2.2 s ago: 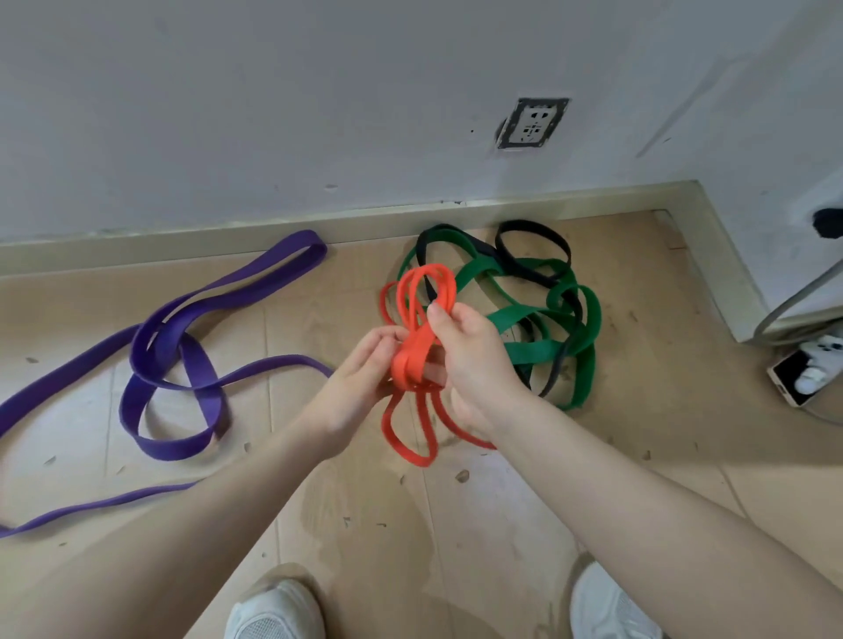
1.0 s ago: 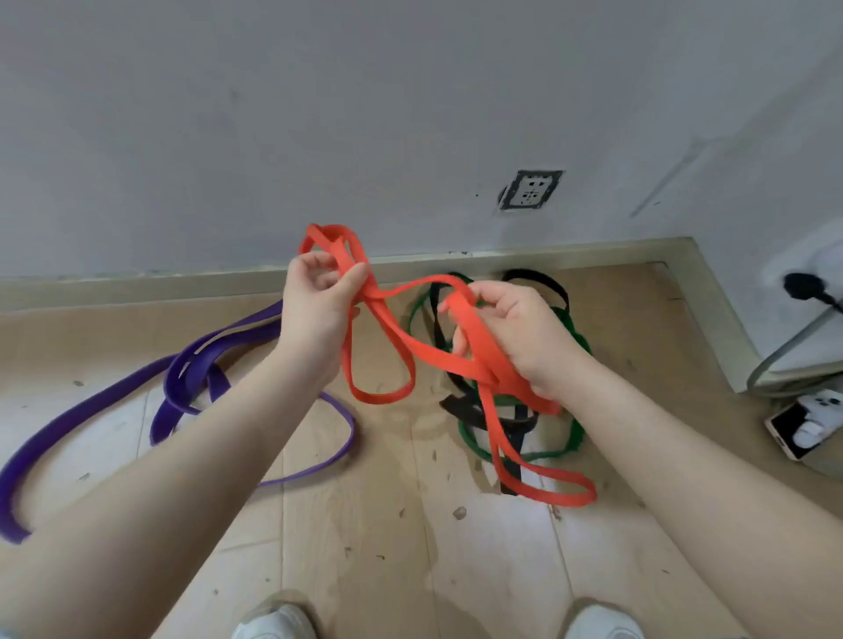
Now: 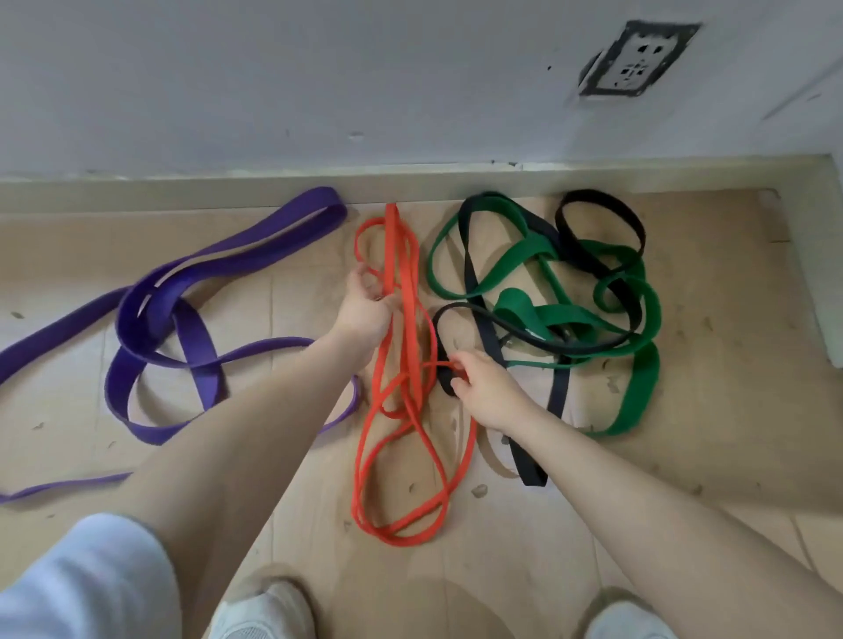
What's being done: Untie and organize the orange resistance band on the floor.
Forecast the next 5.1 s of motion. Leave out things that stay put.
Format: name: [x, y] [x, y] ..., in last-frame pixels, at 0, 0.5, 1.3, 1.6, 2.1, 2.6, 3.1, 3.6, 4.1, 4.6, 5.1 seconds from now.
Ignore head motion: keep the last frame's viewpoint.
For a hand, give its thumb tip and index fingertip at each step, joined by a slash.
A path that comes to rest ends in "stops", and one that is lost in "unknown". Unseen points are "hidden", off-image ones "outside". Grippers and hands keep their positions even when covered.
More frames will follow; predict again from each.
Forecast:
orange resistance band: [410, 369] [377, 379] [397, 418] [412, 422] stops
black resistance band: [494, 327] [494, 327] [494, 327] [507, 356] [527, 403] [501, 378] [493, 339] [567, 365] [562, 418] [613, 532] [829, 572]
green resistance band: [553, 314] [553, 314] [553, 314] [553, 314] [586, 372] [540, 332] [558, 345] [520, 355] [527, 342] [658, 328] outside
left hand: [395, 292]/[370, 265] [333, 413]/[323, 362] [400, 371]/[398, 339] [464, 376]/[482, 314] [526, 399]/[525, 382] [435, 360]/[455, 338] [540, 351]/[510, 346] [511, 386]/[475, 325] [527, 351]/[527, 338] [812, 272]/[838, 244] unknown
right hand: [453, 375]/[446, 347] [370, 401]/[399, 361] [534, 337]/[536, 305] [547, 387]/[540, 372] [492, 509]/[511, 493] [577, 377]/[611, 329] [546, 440]/[534, 409] [591, 365]/[579, 356] [644, 380]/[640, 373] [690, 342]/[733, 267] unknown

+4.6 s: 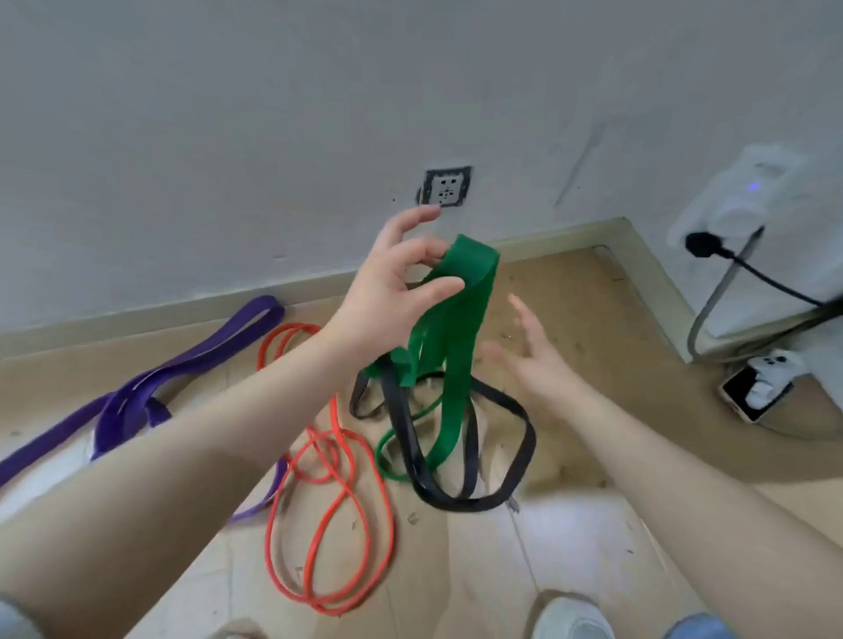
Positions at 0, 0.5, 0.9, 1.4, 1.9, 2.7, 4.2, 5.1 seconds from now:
black resistance band: [428, 455] [425, 385] [442, 378] [431, 390] [408, 294] [380, 383] [413, 342] [388, 254]
green resistance band: [448, 329] [456, 116] [510, 186] [515, 288] [488, 376] [480, 375] [480, 375] [474, 384]
left hand: [458, 277]/[464, 262] outside [432, 275]/[398, 261] [381, 233]/[387, 230] [398, 104]/[406, 85] [347, 405]/[356, 399] [416, 259]/[419, 229] [372, 162]/[386, 174]
right hand: [474, 336]/[504, 290] [439, 163]/[456, 91] [566, 64]/[583, 38] [593, 242]/[611, 227] [548, 336]/[541, 283] [415, 365]/[417, 358] [365, 376]/[359, 355] [353, 227]/[345, 228]

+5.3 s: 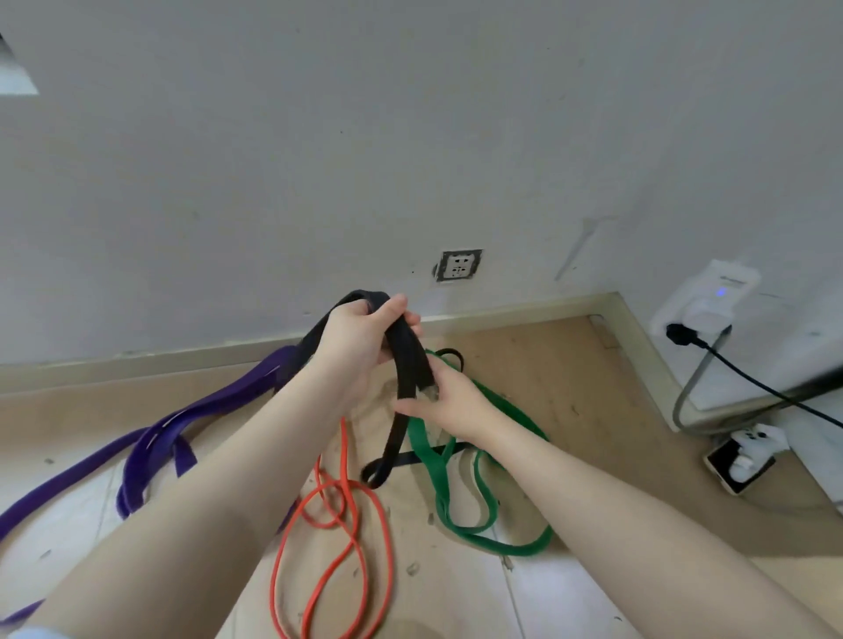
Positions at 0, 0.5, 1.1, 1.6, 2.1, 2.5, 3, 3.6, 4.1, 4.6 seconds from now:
black resistance band: [408, 362] [448, 317] [439, 347] [443, 314] [406, 345] [398, 370] [415, 401] [409, 377] [421, 396] [378, 399]
green resistance band: [474, 461] [476, 449] [476, 449] [476, 449] [460, 455] [479, 375] [471, 405] [499, 414] [461, 423] [473, 422]
left hand: [403, 294]/[405, 302] [446, 353]/[459, 328] [388, 274]/[399, 279] [449, 338]/[458, 315] [399, 305]/[399, 294] [362, 333]/[354, 327] [385, 334]/[381, 326] [351, 337]/[332, 328] [395, 364]/[397, 353] [348, 381]/[350, 370]
right hand: [390, 397]/[396, 360] [444, 225]/[430, 238] [425, 373]/[420, 368] [445, 253]/[436, 250] [414, 429]/[428, 424] [467, 346]/[450, 341] [465, 376]/[479, 376] [549, 397]/[546, 388] [484, 419]/[475, 369] [399, 441]/[401, 423]

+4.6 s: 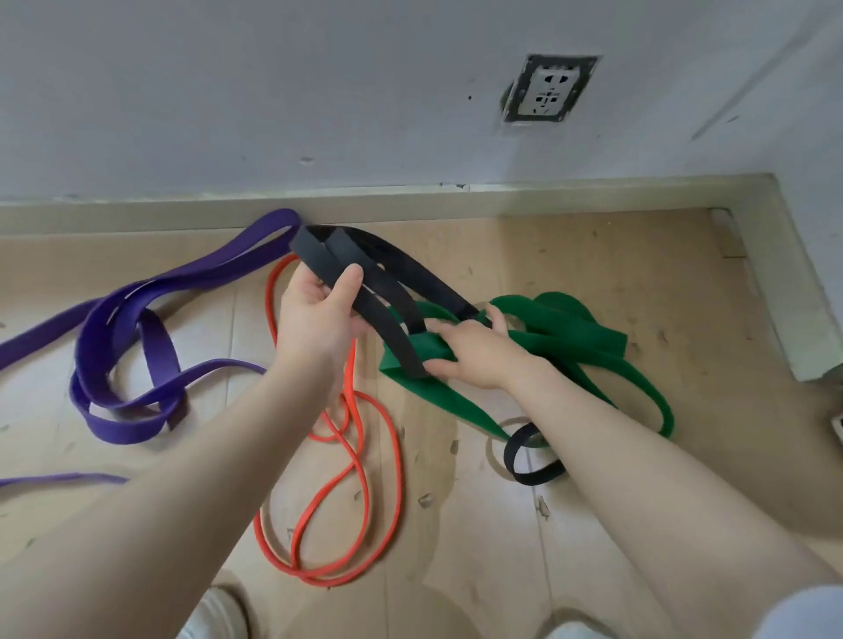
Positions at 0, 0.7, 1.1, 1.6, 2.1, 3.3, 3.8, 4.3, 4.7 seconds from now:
black resistance band: [395, 296] [427, 203] [437, 306] [444, 298] [416, 313] [444, 328] [413, 328] [485, 368] [473, 364]
green resistance band: [540, 349] [731, 165] [539, 378] [545, 397] [568, 361] [594, 407] [579, 473] [564, 476] [564, 476]
left hand: [348, 264]/[354, 246] [334, 189]/[321, 184] [388, 241]/[385, 229] [418, 259]/[429, 242] [366, 301]/[360, 292] [398, 303]/[378, 288] [387, 292]/[387, 284] [468, 401]/[485, 384] [439, 254]/[453, 243]
right hand: [422, 355]/[428, 330] outside [632, 402]/[614, 388] [433, 343]/[449, 308] [556, 295]/[553, 277] [665, 427]/[646, 401] [592, 503]/[576, 508] [476, 393]/[471, 340] [453, 429]/[465, 373]

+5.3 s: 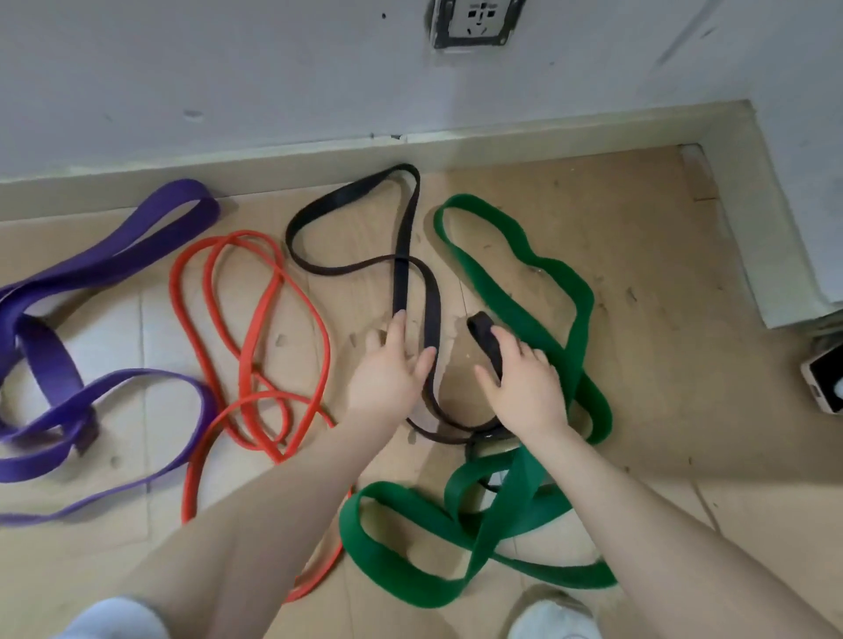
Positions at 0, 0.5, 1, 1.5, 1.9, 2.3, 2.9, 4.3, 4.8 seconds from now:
black resistance band: [429, 316] [418, 350] [423, 362] [401, 372] [422, 332] [409, 353] [390, 375] [405, 387] [439, 377]
green resistance band: [533, 455] [533, 455] [530, 449] [518, 441] [629, 384] [653, 388] [629, 359] [598, 270] [606, 301]
left hand: [429, 346]/[402, 301] [371, 374]/[395, 331] [484, 463]/[503, 396] [431, 447]/[443, 401] [471, 414]/[477, 387] [448, 438]/[480, 424] [419, 471]/[426, 449] [374, 277]/[365, 228] [449, 217]/[446, 214]
right hand: [480, 361]/[497, 321] [397, 461]/[398, 422] [470, 543]/[525, 465] [516, 528]/[506, 494] [672, 429]/[675, 412] [702, 415]/[699, 400] [634, 433]/[700, 416] [474, 287]/[516, 202] [509, 265]/[509, 254]

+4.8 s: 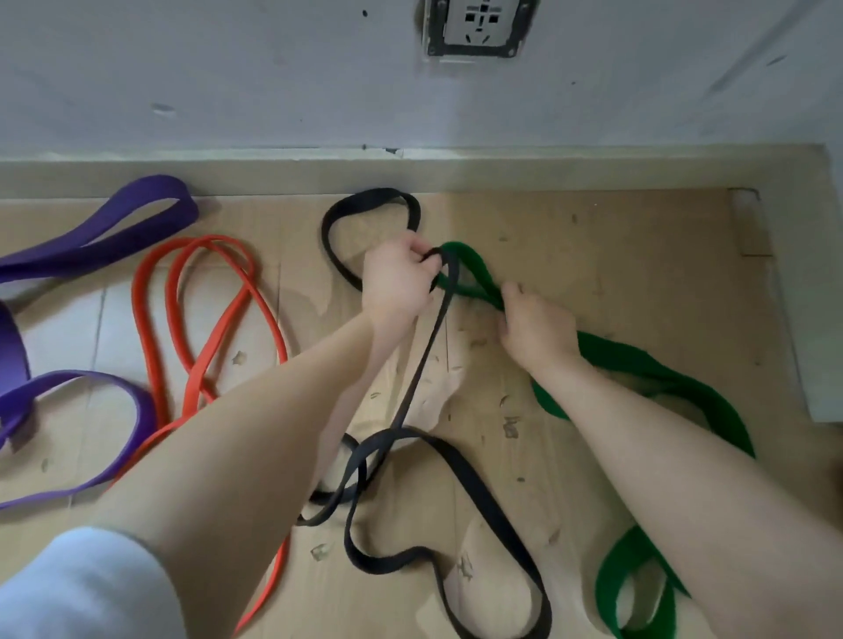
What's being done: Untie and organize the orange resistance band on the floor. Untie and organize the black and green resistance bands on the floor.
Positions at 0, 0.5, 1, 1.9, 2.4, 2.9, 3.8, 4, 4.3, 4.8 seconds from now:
orange resistance band: [198, 382] [198, 382] [198, 382] [198, 382] [218, 420] [243, 419] outside hidden hidden outside
black resistance band: [395, 428] [368, 427] [395, 427] [381, 507] stops
green resistance band: [613, 362] [667, 403] stops
purple resistance band: [33, 283] [33, 283] [33, 283] [33, 283] outside outside stops
left hand: [435, 247]/[434, 242] [348, 355]/[311, 309] [379, 394]/[367, 420] [99, 461]/[49, 365] [68, 355]/[15, 338] [152, 464]/[154, 415] outside unknown
right hand: [503, 306]/[506, 293] [391, 424]/[424, 365] [432, 434]/[436, 422] [191, 455]/[158, 414] [231, 429]/[213, 376] [292, 452]/[296, 403] outside unknown

